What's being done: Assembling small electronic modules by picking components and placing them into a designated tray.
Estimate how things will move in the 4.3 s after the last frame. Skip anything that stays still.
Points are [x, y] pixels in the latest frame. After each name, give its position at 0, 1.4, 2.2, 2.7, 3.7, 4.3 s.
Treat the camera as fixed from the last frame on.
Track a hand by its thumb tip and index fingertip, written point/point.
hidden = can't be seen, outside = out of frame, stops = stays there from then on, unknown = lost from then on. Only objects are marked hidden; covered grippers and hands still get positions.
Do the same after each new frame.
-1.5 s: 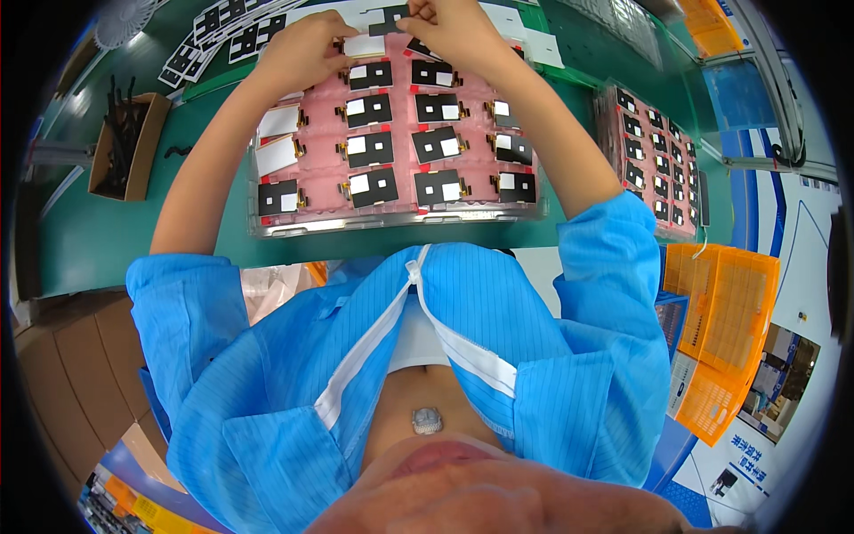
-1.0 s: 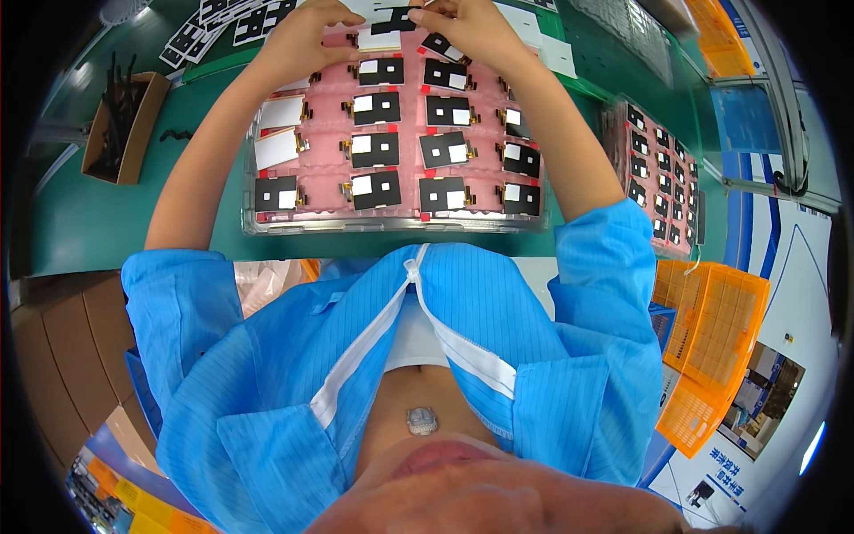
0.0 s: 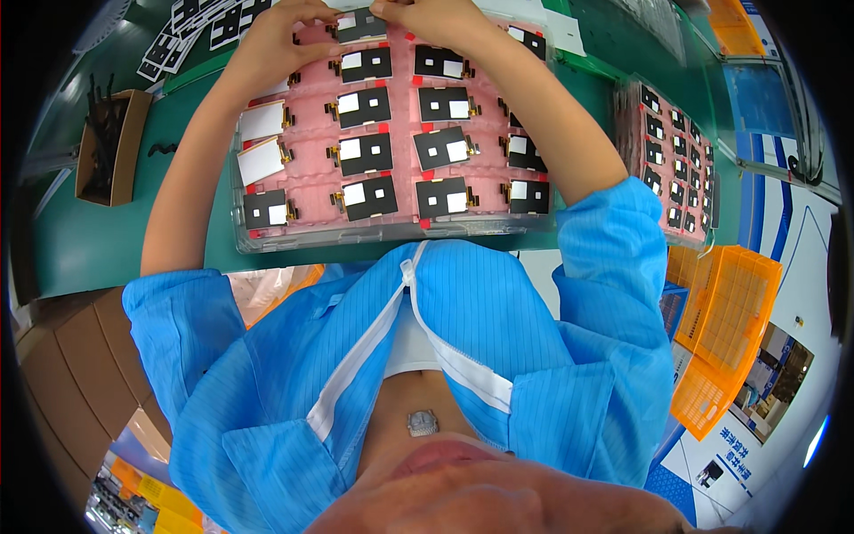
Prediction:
black die-cut adhesive film: hidden hidden hidden [262, 11] [286, 9] [324, 70]
left hand: [324, 47]/[331, 18] [335, 53]/[330, 25] [339, 51]/[345, 20] [245, 18]/[248, 8] [286, 19]/outside [228, 82]/[229, 77]
right hand: [370, 11]/[377, 14] [374, 16]/[382, 16] [386, 5]/[397, 4] outside [276, 5]/outside [347, 49]/[336, 14]

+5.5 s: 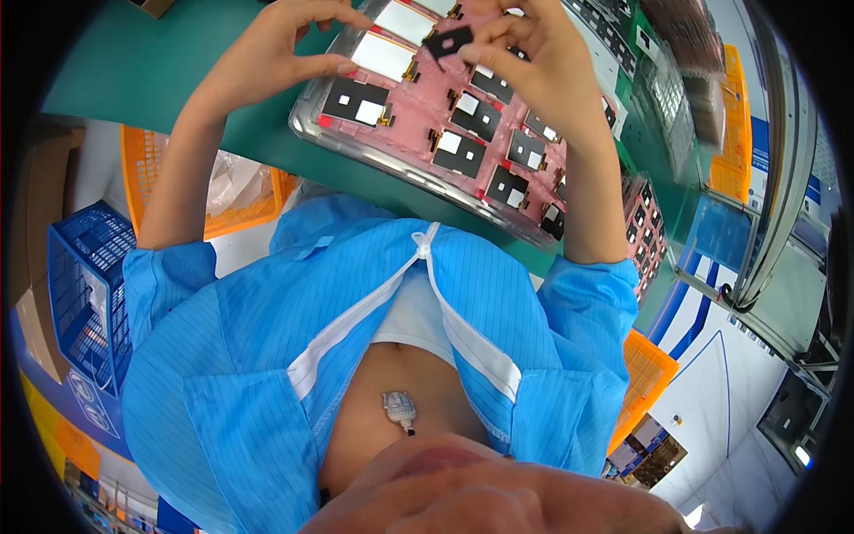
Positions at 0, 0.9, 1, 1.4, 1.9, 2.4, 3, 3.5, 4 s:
black die-cut adhesive film: [448, 41] [381, 55] [385, 56] [383, 56] [381, 58] [384, 58] [373, 54] [381, 59] [381, 59]
left hand: [347, 76]/[366, 33] [344, 73]/[357, 35] [352, 74]/[364, 31] [347, 76]/[358, 35] [347, 77]/[352, 37] [347, 79]/[363, 37] [346, 68]/[366, 35] outside outside
right hand: [468, 47]/outside [380, 38]/[385, 36] [386, 40]/[391, 38] unknown

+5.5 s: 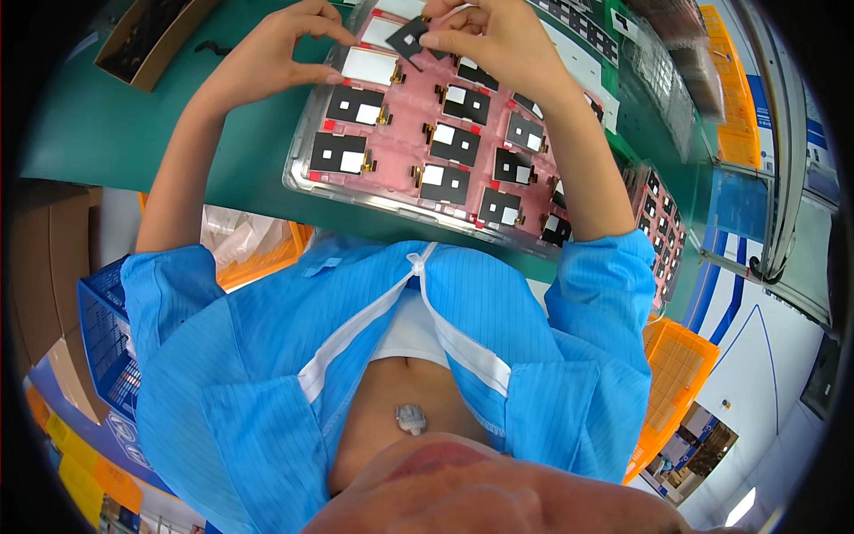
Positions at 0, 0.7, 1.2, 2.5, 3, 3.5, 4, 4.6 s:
black die-cut adhesive film: [414, 39] [375, 65] [375, 66] [373, 66] [363, 65] [373, 70] stops
left hand: [326, 80]/[345, 47] [344, 88]/[354, 51] [340, 89]/[350, 51] [342, 88]/[349, 53] [339, 87]/[351, 52] outside outside outside
right hand: [426, 41]/[416, 13] [369, 52]/[373, 53] [368, 53]/[371, 56] [367, 54]/[375, 53] [367, 43]/[378, 31] outside outside outside

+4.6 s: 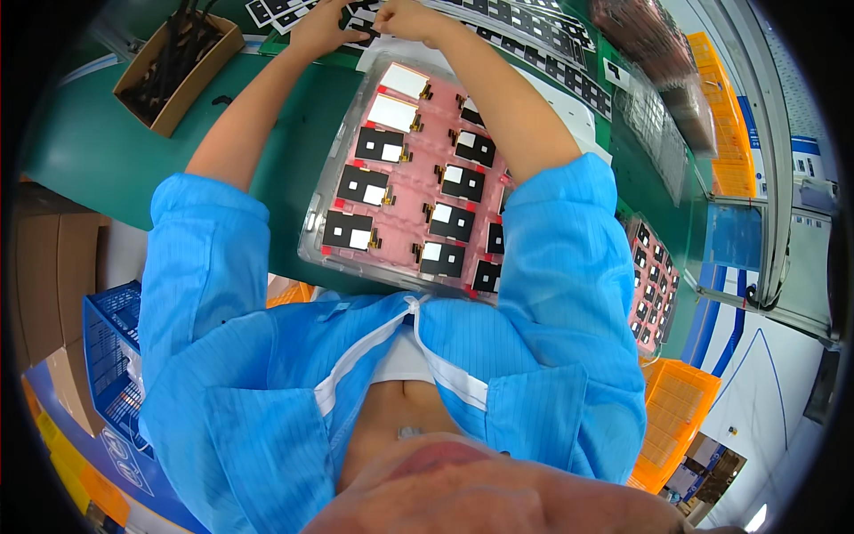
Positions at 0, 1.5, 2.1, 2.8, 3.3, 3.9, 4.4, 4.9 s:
black die-cut adhesive film: [363, 31] [398, 106] [393, 108] [393, 111] [393, 111] [394, 113] [392, 116] [398, 113]
left hand: [362, 38]/[359, 3] [367, 124]/[374, 89] [363, 128]/[370, 91] [365, 129]/[375, 90] [364, 127]/[374, 91] [368, 127]/[376, 90] [373, 129]/[383, 94] [351, 85]/[361, 57]
right hand: [369, 32]/[372, 30] [394, 93]/[396, 91] [389, 90]/[394, 94] [387, 94]/[390, 98] [386, 95]/[390, 97] [391, 97]/[397, 98] [395, 107]/[402, 103] [385, 89]/[415, 92]

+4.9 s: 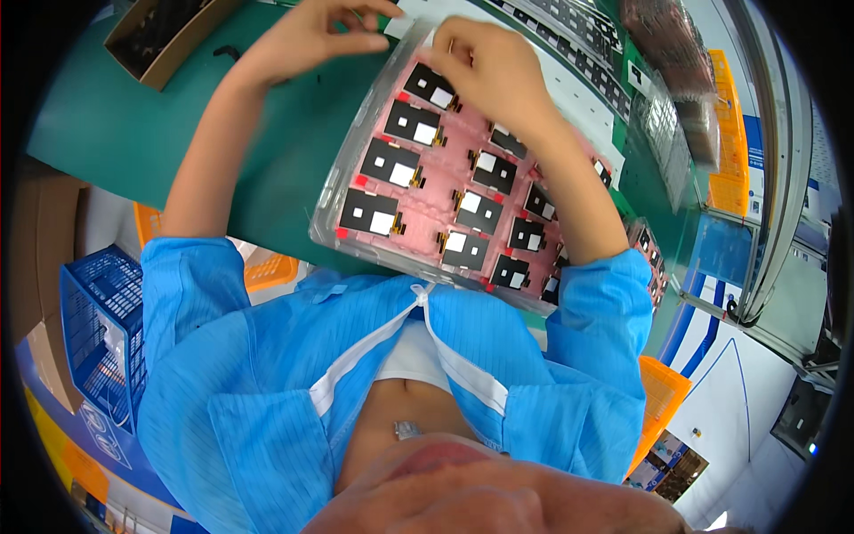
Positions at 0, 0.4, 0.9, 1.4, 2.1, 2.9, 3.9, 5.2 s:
black die-cut adhesive film: hidden outside outside outside outside [474, 23] [437, 37] [439, 38]
left hand: [381, 48]/[395, 20] outside [391, 1]/outside outside outside [364, 37]/[383, 20] [398, 46]/[419, 20] [407, 53]/[425, 26]
right hand: [421, 57]/[451, 66] outside [407, 8]/[418, 7] outside [476, 14]/[481, 4] [465, 29]/outside [433, 26]/[435, 26] [437, 29]/[440, 33]

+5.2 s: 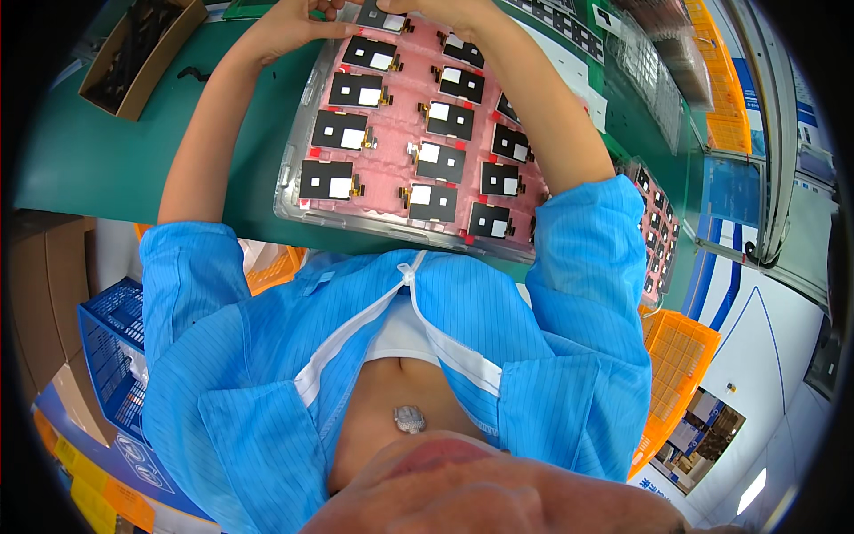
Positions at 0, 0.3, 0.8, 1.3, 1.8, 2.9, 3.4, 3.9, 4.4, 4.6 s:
black die-cut adhesive film: [380, 16] [382, 16] [315, 30] outside outside [391, 24] stops
left hand: [350, 36]/[362, 8] [351, 35]/[360, 11] [297, 52]/[306, 24] [300, 22]/outside [358, 32]/[373, 1] [359, 43]/[369, 11] stops
right hand: [376, 8]/[380, 11] [377, 8]/[382, 10] [317, 29]/[325, 24] outside outside [385, 10]/[383, 18] stops

